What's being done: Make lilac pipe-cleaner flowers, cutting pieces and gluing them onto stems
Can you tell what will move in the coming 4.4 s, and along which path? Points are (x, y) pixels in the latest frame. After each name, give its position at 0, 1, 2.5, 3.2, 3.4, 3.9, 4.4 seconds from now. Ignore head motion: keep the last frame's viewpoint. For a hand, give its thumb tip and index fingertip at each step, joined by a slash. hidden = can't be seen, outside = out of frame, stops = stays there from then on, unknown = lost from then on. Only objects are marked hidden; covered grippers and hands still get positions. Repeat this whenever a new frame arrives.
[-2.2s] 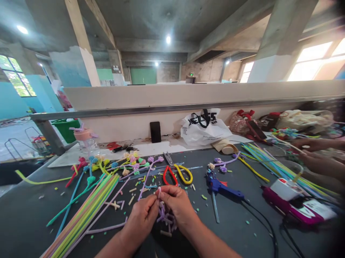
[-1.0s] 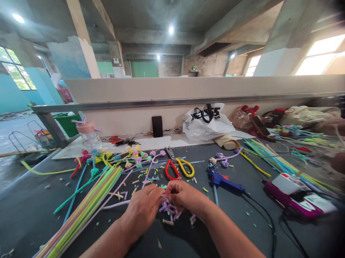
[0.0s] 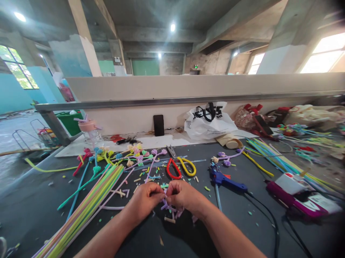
long lilac pipe-cleaner stem: (120, 209) (157, 191) (159, 193) (120, 206) (121, 199) stops
left hand: (163, 194)/(163, 199) (159, 186)/(154, 193) (159, 192)/(158, 196) (158, 195)/(163, 194) (158, 198)/(162, 200) (160, 195)/(162, 198) (160, 199)/(155, 207)
right hand: (167, 201)/(170, 197) (164, 196)/(161, 198) (163, 194)/(166, 202) (168, 188)/(170, 198) (168, 194)/(168, 201) (166, 189)/(167, 199) (165, 200)/(166, 205)

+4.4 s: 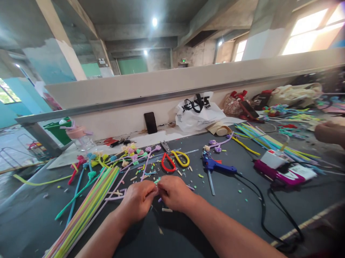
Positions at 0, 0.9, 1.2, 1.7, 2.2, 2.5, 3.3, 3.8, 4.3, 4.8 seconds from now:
long lilac pipe-cleaner stem: (119, 199) (122, 197) (121, 197) (121, 207) (163, 178) (141, 206) (151, 190) (149, 188) (148, 189) (155, 175)
left hand: (155, 191)/(152, 199) (157, 186)/(154, 194) (157, 185)/(155, 194) (158, 184)/(159, 191) (157, 192)/(166, 183) (151, 195)/(162, 190) (153, 181)/(155, 176) (151, 179)/(151, 178) (157, 187)/(153, 191) (155, 181)/(156, 176)
right hand: (161, 192)/(162, 196) (161, 182)/(163, 190) (161, 182)/(162, 190) (161, 177)/(160, 183) (167, 167)/(168, 170) (163, 175)/(164, 179) (158, 190)/(155, 195) (154, 191)/(153, 196) (156, 187)/(156, 193) (167, 174)/(168, 180)

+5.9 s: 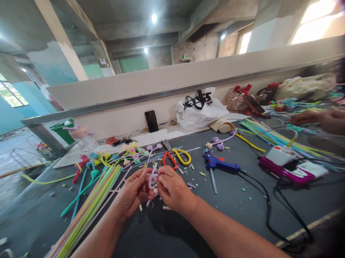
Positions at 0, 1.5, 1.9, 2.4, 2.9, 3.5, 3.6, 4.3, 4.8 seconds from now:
long lilac pipe-cleaner stem: (151, 179) (148, 190) (162, 176) (158, 179) (166, 177) (154, 174) (163, 191) (154, 203) (149, 204)
left hand: (150, 174)/(152, 173) (147, 177)/(152, 179) (157, 186)/(159, 189) (150, 185)/(154, 188) (156, 206)/(168, 209) (153, 173)/(157, 178) (155, 175)/(159, 182) (156, 182)/(151, 192) (152, 189)/(151, 196)
right hand: (159, 184)/(159, 191) (160, 187)/(159, 195) (165, 175)/(165, 182) (166, 175)/(167, 181) (173, 161)/(172, 167) (161, 172)/(158, 175) (159, 175)/(156, 178) (159, 178)/(158, 182) (157, 177)/(154, 178)

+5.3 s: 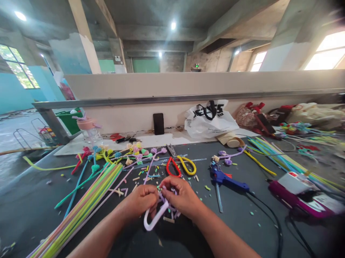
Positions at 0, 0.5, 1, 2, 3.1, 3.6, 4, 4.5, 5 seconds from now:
long lilac pipe-cleaner stem: (147, 226) (155, 239) (150, 230) (145, 232) (138, 235) (139, 223) (154, 232) (139, 241) (146, 234)
left hand: (156, 201)/(155, 207) (157, 202)/(153, 210) (157, 192)/(150, 205) (158, 201)/(151, 210) (165, 192)/(162, 201) (163, 190)/(160, 197) (164, 194)/(165, 201) (167, 200)/(165, 208) (164, 193)/(164, 200)
right hand: (164, 192)/(162, 191) (172, 196)/(167, 197) (167, 189)/(163, 185) (166, 192)/(164, 196) (168, 191)/(167, 195) (170, 182)/(166, 183) (165, 190)/(165, 192) (166, 196)/(169, 200) (167, 189)/(165, 182)

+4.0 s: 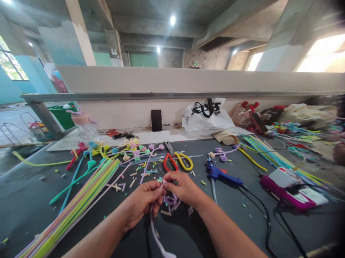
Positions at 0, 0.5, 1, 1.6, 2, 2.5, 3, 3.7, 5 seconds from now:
long lilac pipe-cleaner stem: (153, 224) (138, 232) (145, 225) (140, 228) (151, 239) (147, 235) (147, 235) (144, 231) (156, 226)
left hand: (163, 188)/(163, 195) (166, 194)/(163, 201) (163, 187)/(163, 193) (167, 189)/(167, 195) (164, 191)/(163, 200) (164, 185)/(161, 193) (162, 184)/(160, 195) (165, 187)/(165, 195) (167, 187)/(172, 194)
right hand: (163, 184)/(164, 187) (164, 190)/(167, 194) (165, 184)/(164, 177) (164, 181)/(163, 183) (164, 179)/(166, 182) (161, 181)/(163, 184) (161, 179)/(165, 183) stops

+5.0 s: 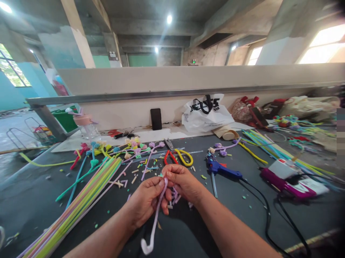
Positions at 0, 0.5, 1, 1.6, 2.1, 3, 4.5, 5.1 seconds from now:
long lilac pipe-cleaner stem: (156, 216) (155, 222) (155, 221) (151, 219) (158, 218) (156, 216) (157, 215) (157, 198)
blue hot glue gun: (219, 168) (219, 168) (219, 168) (219, 168) (219, 168) (219, 168) (205, 159) (177, 170)
left hand: (166, 181)/(171, 187) (168, 185)/(168, 190) (160, 176)/(160, 180) (158, 176)/(156, 181) (159, 177)/(157, 182) (157, 180)/(157, 179) (155, 176)/(155, 177) (148, 168)/(149, 170)
right hand: (167, 174)/(166, 177) (166, 175)/(166, 180) (172, 166)/(169, 165) (184, 164)/(179, 163) (180, 168)/(175, 165) (169, 176)/(164, 176) (197, 167)/(190, 160) (165, 177)/(167, 180)

